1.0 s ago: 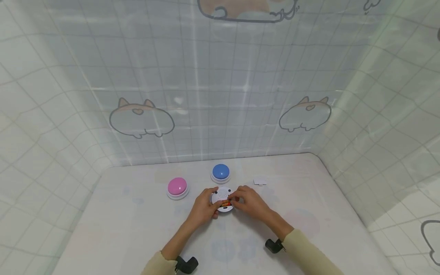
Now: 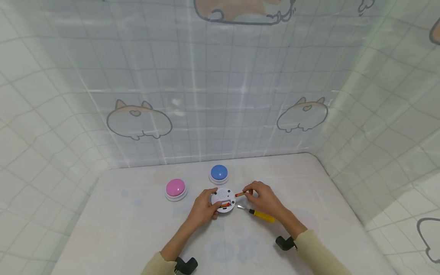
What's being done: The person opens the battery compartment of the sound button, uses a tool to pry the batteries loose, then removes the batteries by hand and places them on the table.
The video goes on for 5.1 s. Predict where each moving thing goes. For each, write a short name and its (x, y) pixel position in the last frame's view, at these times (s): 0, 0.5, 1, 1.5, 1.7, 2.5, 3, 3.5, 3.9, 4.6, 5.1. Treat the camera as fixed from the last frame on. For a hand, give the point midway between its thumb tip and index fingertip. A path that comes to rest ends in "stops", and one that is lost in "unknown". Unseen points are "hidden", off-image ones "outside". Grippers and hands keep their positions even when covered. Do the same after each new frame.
white round sound button: (223, 200) (223, 200) (223, 200) (222, 201) (222, 200) (222, 200) (222, 200) (222, 200) (222, 200) (221, 201) (195, 209)
orange and black battery: (241, 194) (256, 188) (265, 185) (271, 184) stops
orange and black battery: (225, 205) (225, 205) (225, 205) (225, 205) (225, 205) (225, 205) (225, 205) (225, 205) (225, 204) (226, 204) (250, 197)
left hand: (214, 198) (214, 198) (213, 199) (213, 199) (213, 199) (213, 199) (213, 199) (213, 198) (213, 198) (211, 199) (184, 208)
right hand: (239, 195) (254, 189) (264, 186) (270, 185) (270, 185) (270, 185) (265, 185) (235, 195) (223, 208) (223, 206) (249, 200)

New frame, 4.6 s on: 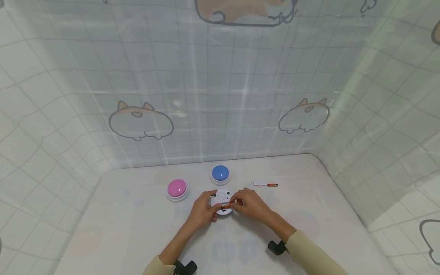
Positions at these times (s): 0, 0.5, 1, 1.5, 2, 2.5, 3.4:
white round sound button: (222, 202) (197, 210) (171, 219) (157, 222) stops
orange and black battery: (228, 205) (251, 198) (273, 192) stops
left hand: (213, 200) (185, 209) (158, 218) (144, 222) (143, 222) (143, 220) (149, 196)
right hand: (225, 207) (251, 201) (272, 194) (273, 193) (273, 191) (273, 191) (233, 186)

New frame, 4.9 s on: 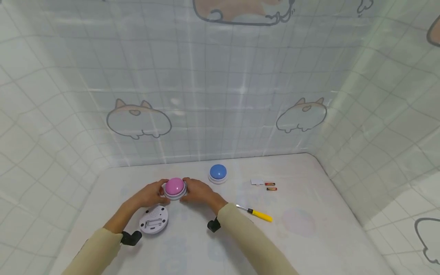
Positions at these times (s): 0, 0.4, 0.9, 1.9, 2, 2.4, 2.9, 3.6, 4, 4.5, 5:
pink sound button with white base: (175, 188) (174, 188) (177, 189) (206, 204) (209, 206) (216, 213) (217, 205) (219, 205) (220, 210) (220, 206) (219, 203)
left hand: (162, 193) (162, 193) (164, 193) (193, 208) (196, 210) (204, 218) (204, 210) (203, 206) (204, 206) (204, 204) (201, 201)
right hand: (174, 192) (172, 192) (174, 192) (204, 207) (207, 210) (215, 217) (219, 210) (222, 206) (222, 205) (221, 203) (217, 204)

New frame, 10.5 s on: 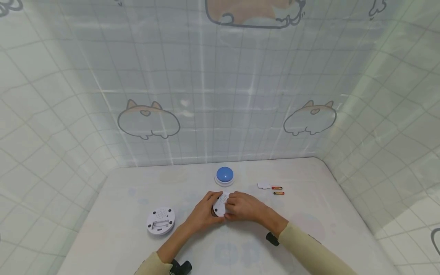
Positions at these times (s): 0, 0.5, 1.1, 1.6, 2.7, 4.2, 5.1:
pink sound button with white base: (223, 205) (223, 205) (224, 205) (225, 206) (224, 204) (231, 212) (230, 213)
white battery cover: (222, 211) (222, 211) (223, 211) (224, 212) (227, 212) (260, 207) (271, 202)
left hand: (218, 207) (218, 207) (218, 207) (218, 208) (218, 207) (224, 215) (224, 216)
right hand: (219, 216) (220, 217) (221, 216) (221, 217) (223, 216) (255, 212) (266, 206)

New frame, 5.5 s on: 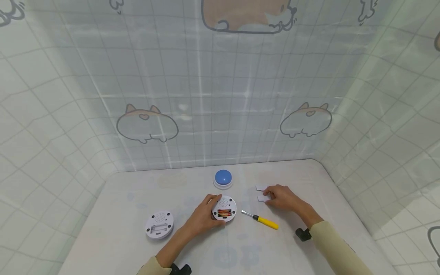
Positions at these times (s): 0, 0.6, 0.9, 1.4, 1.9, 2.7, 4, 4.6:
right hand: (259, 202) (259, 201) (259, 201) (255, 201) (250, 207) (256, 223) (255, 223) (255, 219)

